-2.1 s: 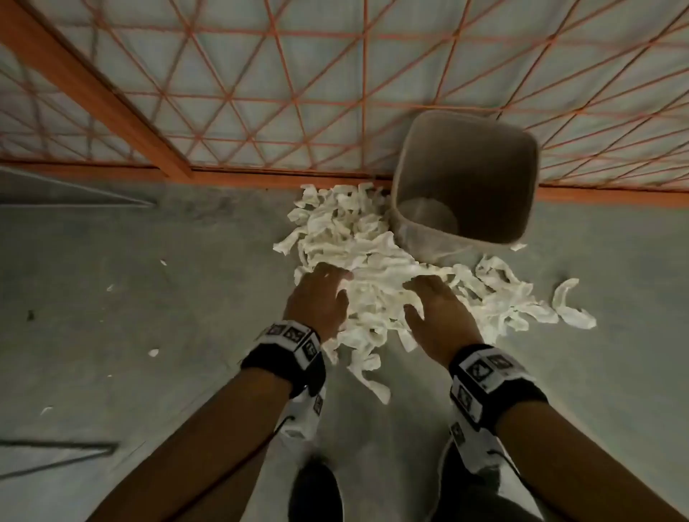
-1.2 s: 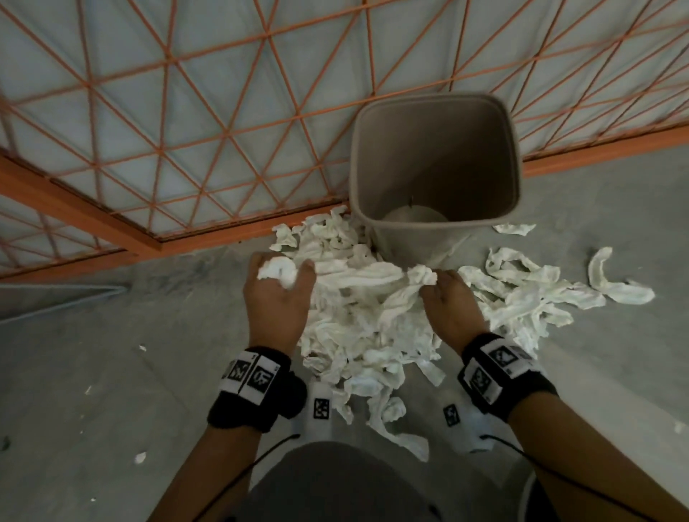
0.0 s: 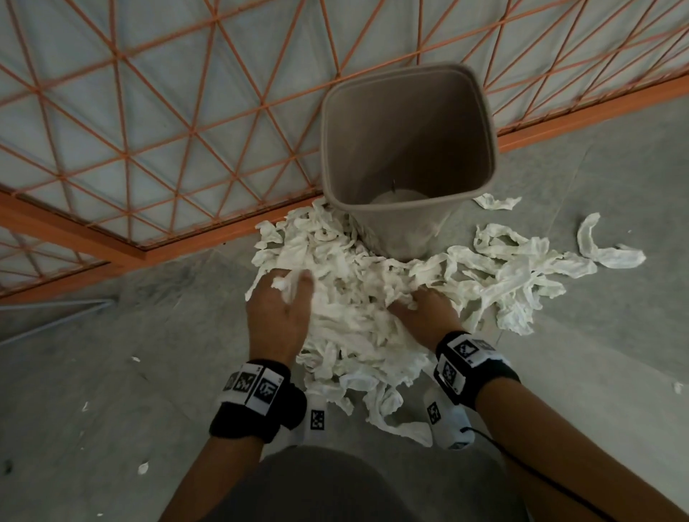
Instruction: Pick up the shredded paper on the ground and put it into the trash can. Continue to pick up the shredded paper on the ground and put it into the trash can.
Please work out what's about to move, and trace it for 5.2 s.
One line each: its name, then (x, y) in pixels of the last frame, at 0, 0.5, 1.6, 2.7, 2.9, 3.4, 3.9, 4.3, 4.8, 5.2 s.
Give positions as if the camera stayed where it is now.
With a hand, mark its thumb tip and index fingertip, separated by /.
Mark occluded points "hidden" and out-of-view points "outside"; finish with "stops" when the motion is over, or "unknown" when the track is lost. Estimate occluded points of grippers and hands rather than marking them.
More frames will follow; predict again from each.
bunch of white shredded paper: (355, 301) (374, 307) (346, 309) (438, 34) (437, 94) (414, 146) (396, 185) stops
bunch of white shredded paper: (515, 274) (515, 274) (515, 274) (515, 274) (515, 274) (515, 274) (515, 274) (517, 274) (526, 259) (514, 278)
left hand: (307, 271)/(304, 272) (334, 306)/(335, 289) (306, 310)/(299, 300) outside (418, 32)/(416, 23) (501, 104)/(559, 75) (525, 224)/(529, 217) (488, 217)/(497, 197) (513, 243)/(524, 229) (504, 282)/(496, 270)
right hand: (389, 302)/(405, 307) (420, 301)/(421, 288) (373, 307)/(388, 316) outside (459, 50)/(447, 31) (553, 7)/(515, 10) (608, 229)/(583, 216) (587, 266)/(578, 259) (526, 262)/(540, 232) (528, 266)/(536, 271)

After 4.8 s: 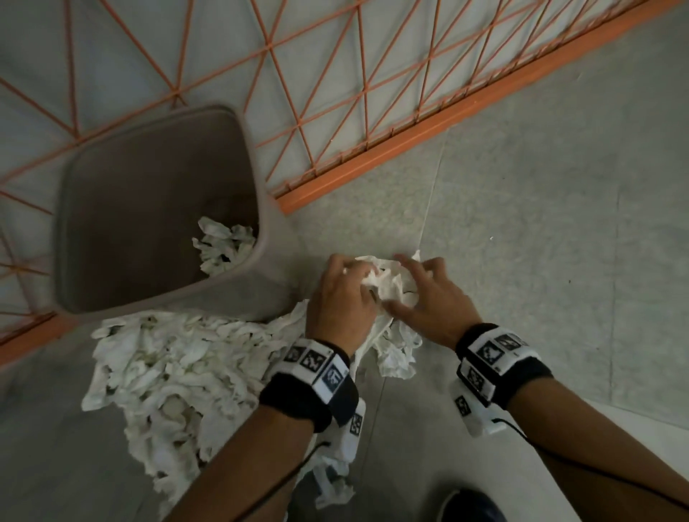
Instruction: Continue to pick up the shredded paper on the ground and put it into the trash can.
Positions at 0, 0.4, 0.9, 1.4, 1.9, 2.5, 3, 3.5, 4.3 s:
bunch of white shredded paper: (388, 296) (382, 317) (341, 333) (316, 357) (334, 361) (320, 353) (290, 357) (271, 341) (285, 404)
left hand: (362, 285)/(373, 266) (365, 330)/(357, 315) (323, 341)/(318, 305) (273, 360)/(273, 344) (319, 386)/(303, 342) (292, 374)/(300, 332) (285, 366)/(267, 357) (253, 354)/(244, 347) (259, 396)/(238, 361)
right hand: (385, 301)/(398, 261) (391, 303)/(403, 306) (348, 369)/(354, 321) (370, 366)/(358, 352) (327, 357)/(342, 356) (335, 402)/(330, 383) (359, 353)/(348, 330) (379, 304)/(384, 302) (299, 448)/(302, 425)

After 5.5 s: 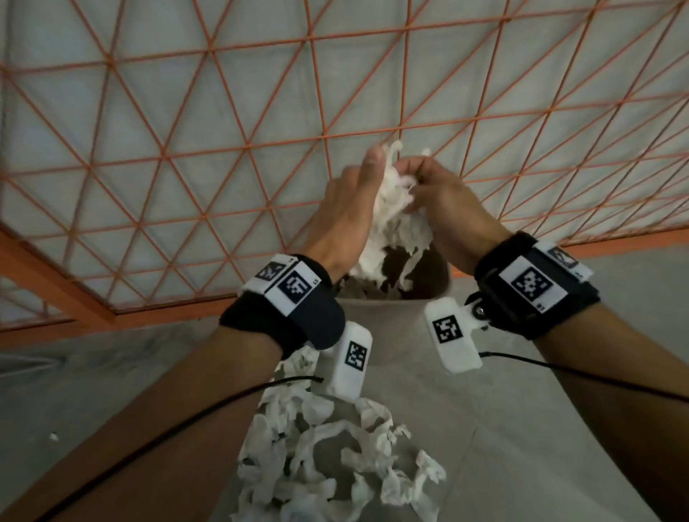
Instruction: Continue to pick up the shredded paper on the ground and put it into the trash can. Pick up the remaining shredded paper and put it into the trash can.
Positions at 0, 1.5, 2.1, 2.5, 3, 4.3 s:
bunch of white shredded paper: (392, 221) (371, 274) stops
bunch of white shredded paper: (323, 452) (293, 379) (289, 398) (282, 390) (285, 379) (290, 354)
left hand: (384, 139)/(407, 166) (294, 390)/(286, 399) (258, 396)/(254, 402) (240, 365)/(243, 347) (276, 464)/(285, 417) (261, 370)/(252, 326)
right hand: (407, 206)/(388, 178) (356, 477)/(363, 486) (328, 453)/(348, 477) (335, 480)/(298, 455) outside (350, 441)/(333, 428)

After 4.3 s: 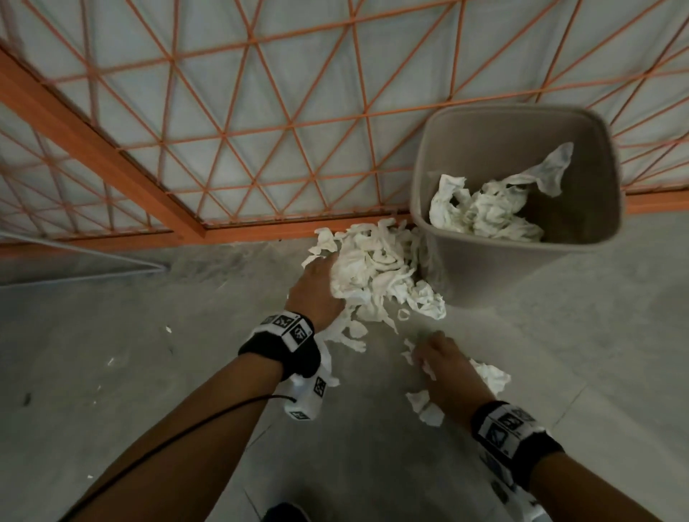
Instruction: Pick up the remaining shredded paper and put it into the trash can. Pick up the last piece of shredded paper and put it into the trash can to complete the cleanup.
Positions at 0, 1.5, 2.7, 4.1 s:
bunch of white shredded paper: (371, 285) (558, 131) (498, 202) (498, 202)
small bunch of white shredded paper: (377, 237) (377, 237) (375, 262) (351, 282)
left hand: (346, 299)/(337, 253) outside/(615, 17) (346, 280)/(360, 229) (330, 263)/(328, 256)
right hand: (433, 379)/(415, 364) outside/(607, 24) (360, 320)/(359, 270) (393, 313)/(394, 311)

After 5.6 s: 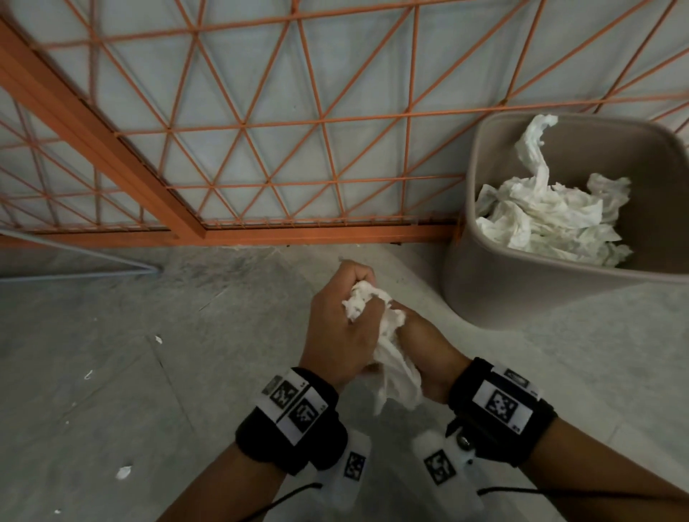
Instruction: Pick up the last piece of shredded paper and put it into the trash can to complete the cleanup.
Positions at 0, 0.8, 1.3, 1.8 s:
small bunch of white shredded paper: (382, 339) (684, 162) (569, 197) (534, 228)
left hand: (375, 297)/(373, 296) (643, 191)/outside (579, 246)/(557, 237) (461, 284)/(467, 268)
right hand: (370, 318)/(351, 311) outside/(667, 89) (595, 229)/(589, 241) (592, 234)/(576, 233)

